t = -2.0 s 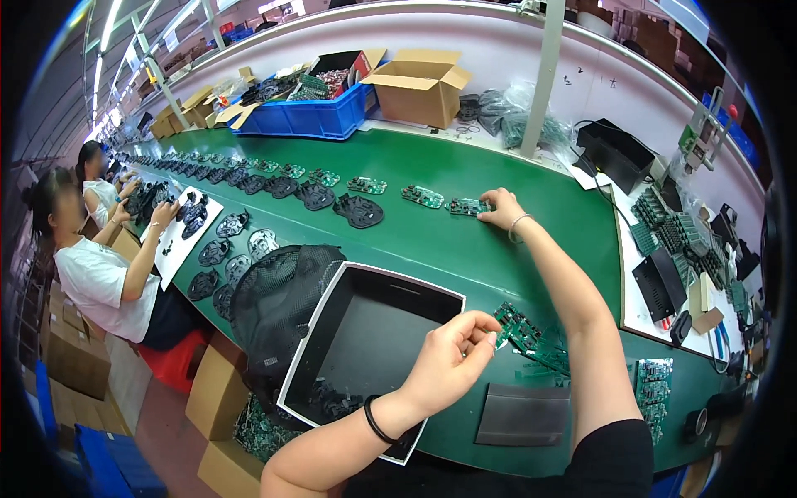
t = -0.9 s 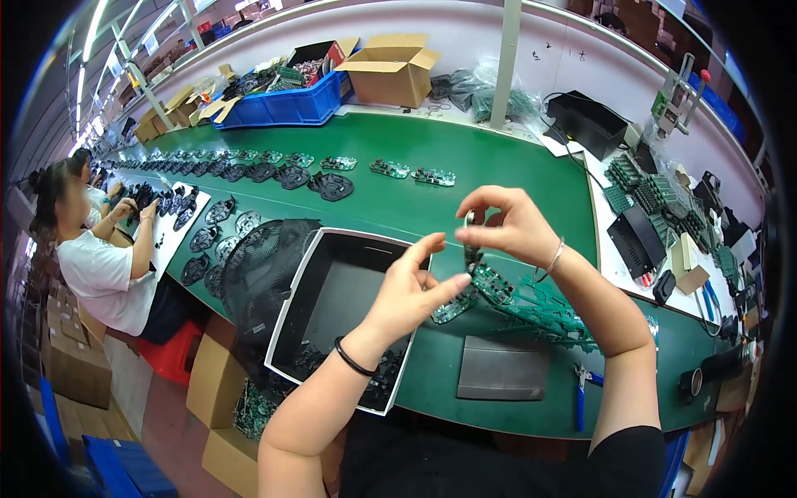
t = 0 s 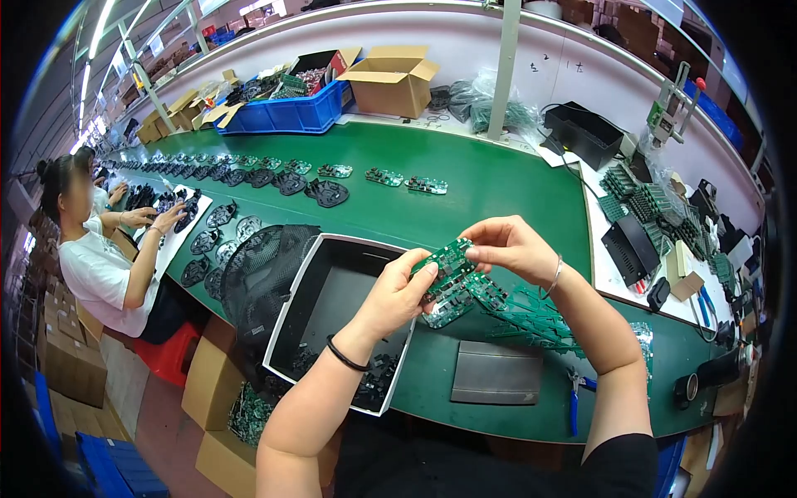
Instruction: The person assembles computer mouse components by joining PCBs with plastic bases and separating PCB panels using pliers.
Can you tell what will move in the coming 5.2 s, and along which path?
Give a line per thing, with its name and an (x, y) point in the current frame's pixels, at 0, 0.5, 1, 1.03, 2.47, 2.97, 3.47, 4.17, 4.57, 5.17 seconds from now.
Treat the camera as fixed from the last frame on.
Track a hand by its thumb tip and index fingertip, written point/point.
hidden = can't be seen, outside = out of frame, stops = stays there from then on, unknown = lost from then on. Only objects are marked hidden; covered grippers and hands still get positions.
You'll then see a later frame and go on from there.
green mouse circuit board: (446, 265) (480, 191) (471, 188) (471, 188) (467, 188) (446, 188) stops
green mouse circuit board: (486, 293) (486, 293) (486, 293) (486, 293) (486, 293) (511, 204) (493, 204) stops
green mouse circuit board: (447, 309) (447, 309) (447, 309) (447, 309) (447, 309) (447, 309) (440, 316) (448, 277) (461, 287) (546, 222)
left hand: (436, 262)/(444, 266) (433, 262)/(432, 256) (430, 264)/(429, 258) (431, 264)/(430, 258) (432, 270)/(435, 265) (430, 261)/(435, 256) (415, 254)/(417, 252) (440, 275)/(447, 269) (442, 278)/(449, 267) (225, 273)/(237, 269)
right hand: (468, 257)/(461, 248) (496, 186)/(496, 188) (490, 247)/(487, 242) (487, 252)/(485, 246) (468, 197)/(476, 184) (506, 216)/(514, 197) (449, 329)/(432, 305) (466, 239)/(464, 240) (475, 252)/(469, 242) (557, 219)/(564, 220)

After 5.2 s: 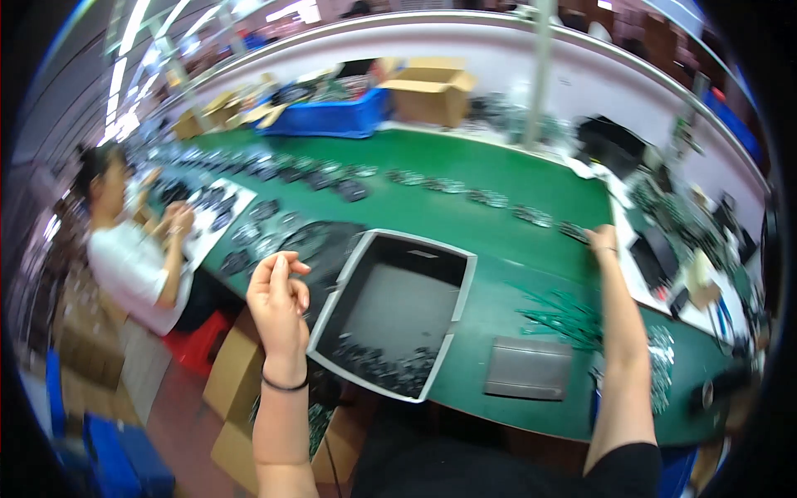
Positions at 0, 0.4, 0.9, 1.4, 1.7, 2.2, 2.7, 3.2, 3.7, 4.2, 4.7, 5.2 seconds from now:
green mouse circuit board: (575, 233) (509, 275) stops
black plastic mouse base: (255, 275) (255, 275) (251, 289) (245, 288) (242, 294) (350, 370) (365, 379) (361, 383) stops
left hand: (277, 261)/(290, 258) (257, 283)/(240, 308) (256, 298)/(257, 304) (247, 295)/(248, 297) (235, 305)/(235, 305) (335, 348)/(342, 350) (361, 353)/(366, 355) (363, 363)/(369, 362) stops
right hand: (585, 230)/(592, 232) (459, 307)/(454, 302) (411, 369)/(409, 371) (399, 329)/(399, 326) (429, 311)/(423, 314) (452, 315)/(440, 320) (398, 350)/(398, 340) (386, 360)/(394, 347) (399, 339)/(399, 332) (396, 369)/(393, 364) (391, 358)/(391, 348) (390, 363)/(397, 349)

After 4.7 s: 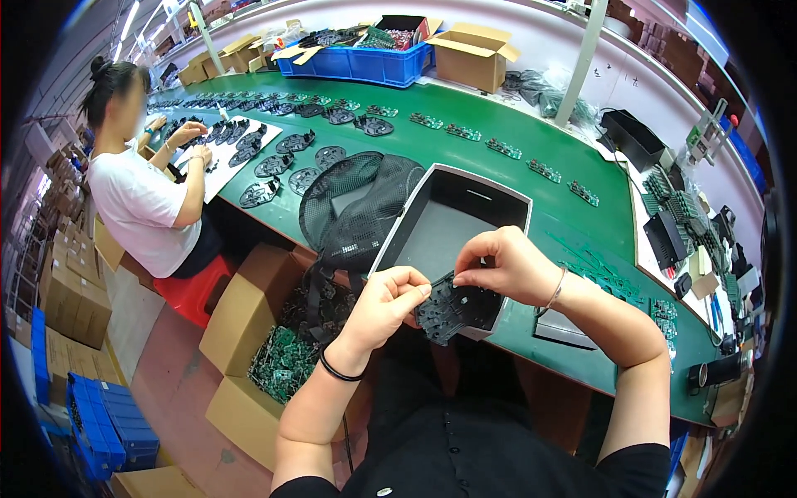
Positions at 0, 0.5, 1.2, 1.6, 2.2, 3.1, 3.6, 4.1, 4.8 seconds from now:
black plastic mouse base: (456, 306) (458, 305) (429, 270) (439, 122) (401, 128) (387, 116) stops
black plastic mouse base: (305, 179) (305, 179) (305, 179) (305, 179) (305, 183) (375, 232) (416, 269) (426, 282) (439, 287)
left hand: (429, 288)/(432, 291) (432, 290)/(436, 294) (417, 252)/(424, 260) (301, 189)/(296, 187) (325, 202)/(318, 191) (353, 284)/(366, 264) (384, 312)/(403, 293) (404, 327)/(408, 301) (412, 331)/(418, 305)
right hand: (463, 284)/(463, 274) (457, 291)/(462, 279) (492, 307)/(470, 241) (457, 159)/(468, 128) (407, 156)/(425, 137) (414, 284)/(409, 276) (477, 239)/(471, 239) (494, 247)/(485, 239) (471, 260)/(462, 255)

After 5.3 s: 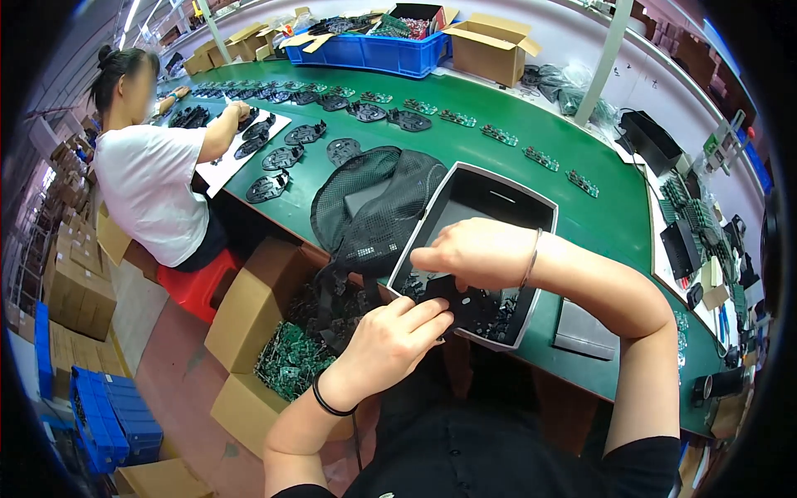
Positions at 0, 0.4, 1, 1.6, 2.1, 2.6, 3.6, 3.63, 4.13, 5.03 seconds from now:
black plastic mouse base: (456, 301) (462, 301) (464, 302) (456, 279) (444, 286) (445, 283) (452, 127) (447, 128) (431, 129) (419, 122)
black plastic mouse base: (344, 151) (344, 151) (344, 151) (344, 151) (344, 151) (344, 151) (348, 155) (348, 155) (336, 136) (441, 293)
left hand: (431, 340)/(444, 317) (429, 340)/(442, 316) (429, 342)/(443, 319) (434, 310)/(428, 275) (436, 267)/(438, 254) (442, 264)/(441, 254) (359, 174)/(353, 158) (362, 174)/(357, 159) (348, 156)/(347, 148) (407, 344)/(425, 330)
right hand: (454, 282)/(442, 263) (459, 289)/(456, 275) (458, 293)/(451, 280) (493, 306)/(468, 245) (483, 309)/(454, 247) (483, 308)/(460, 246) (458, 146)/(472, 128) (454, 146)/(470, 130) (432, 145)/(450, 121) (509, 262)/(502, 262)

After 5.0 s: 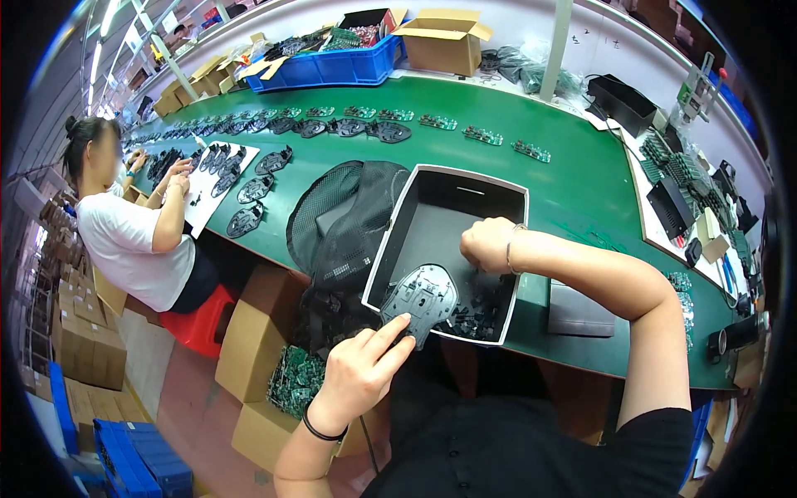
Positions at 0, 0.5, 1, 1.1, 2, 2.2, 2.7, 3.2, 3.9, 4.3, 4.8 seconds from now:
black plastic mouse base: (420, 300) (419, 309) (422, 300) (425, 299) (409, 317) (413, 315) (421, 318) (425, 320) (427, 314) (389, 253) (419, 134)
left hand: (392, 355)/(407, 339) (398, 341)/(395, 326) (368, 328)/(371, 312) (370, 325)/(374, 309) (373, 339)/(366, 315) (380, 334)/(374, 311) (406, 327)/(399, 301) (419, 327)/(408, 297) (413, 322)/(407, 293) (363, 259)/(368, 240) (278, 215)/(260, 211)
right hand: (488, 256)/(482, 256) (481, 253)/(478, 249) (632, 377)/(631, 375) (653, 399)/(657, 397) (479, 277)/(475, 277) (487, 284)/(479, 282) (502, 253)/(495, 246) (449, 285)/(451, 274) (467, 292)/(454, 252) (475, 275)/(450, 209) (429, 157)/(446, 133)

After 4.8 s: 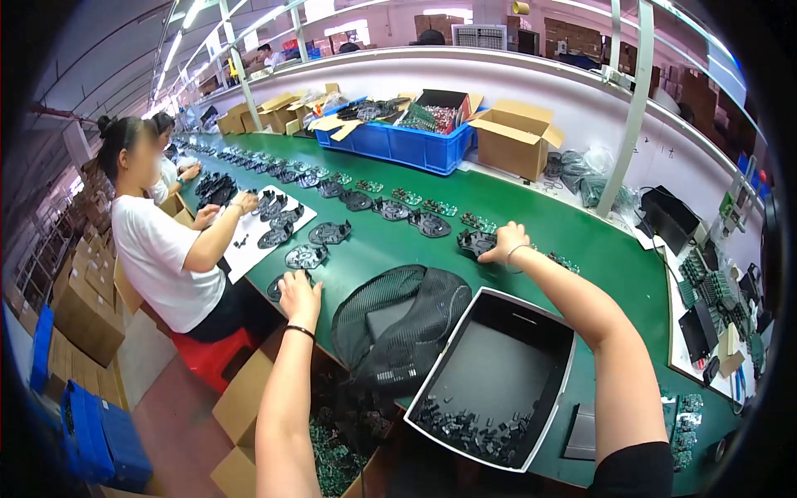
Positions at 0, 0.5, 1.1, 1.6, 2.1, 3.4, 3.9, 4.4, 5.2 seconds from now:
black plastic mouse base: (479, 244) (470, 240) (458, 248) stops
black plastic mouse base: (288, 288) (286, 283) (437, 399) (453, 424) (456, 417) (476, 434) (483, 433) (485, 433) (505, 255)
left hand: (318, 286)/(302, 277) (313, 286)/(304, 279) (446, 442)/(455, 420) (445, 459)/(460, 444) (446, 463)/(457, 446) (455, 470)/(463, 456) (454, 470)/(464, 457) (453, 468)/(466, 456) (328, 269)/(320, 260)
right hand: (481, 263)/(501, 240) (471, 244)/(484, 230) (501, 412)/(499, 407) (513, 412)/(504, 415) (537, 376)/(527, 374) (472, 416)/(464, 402) (473, 420)/(470, 409) (512, 447)/(480, 395) (506, 276)/(522, 250)

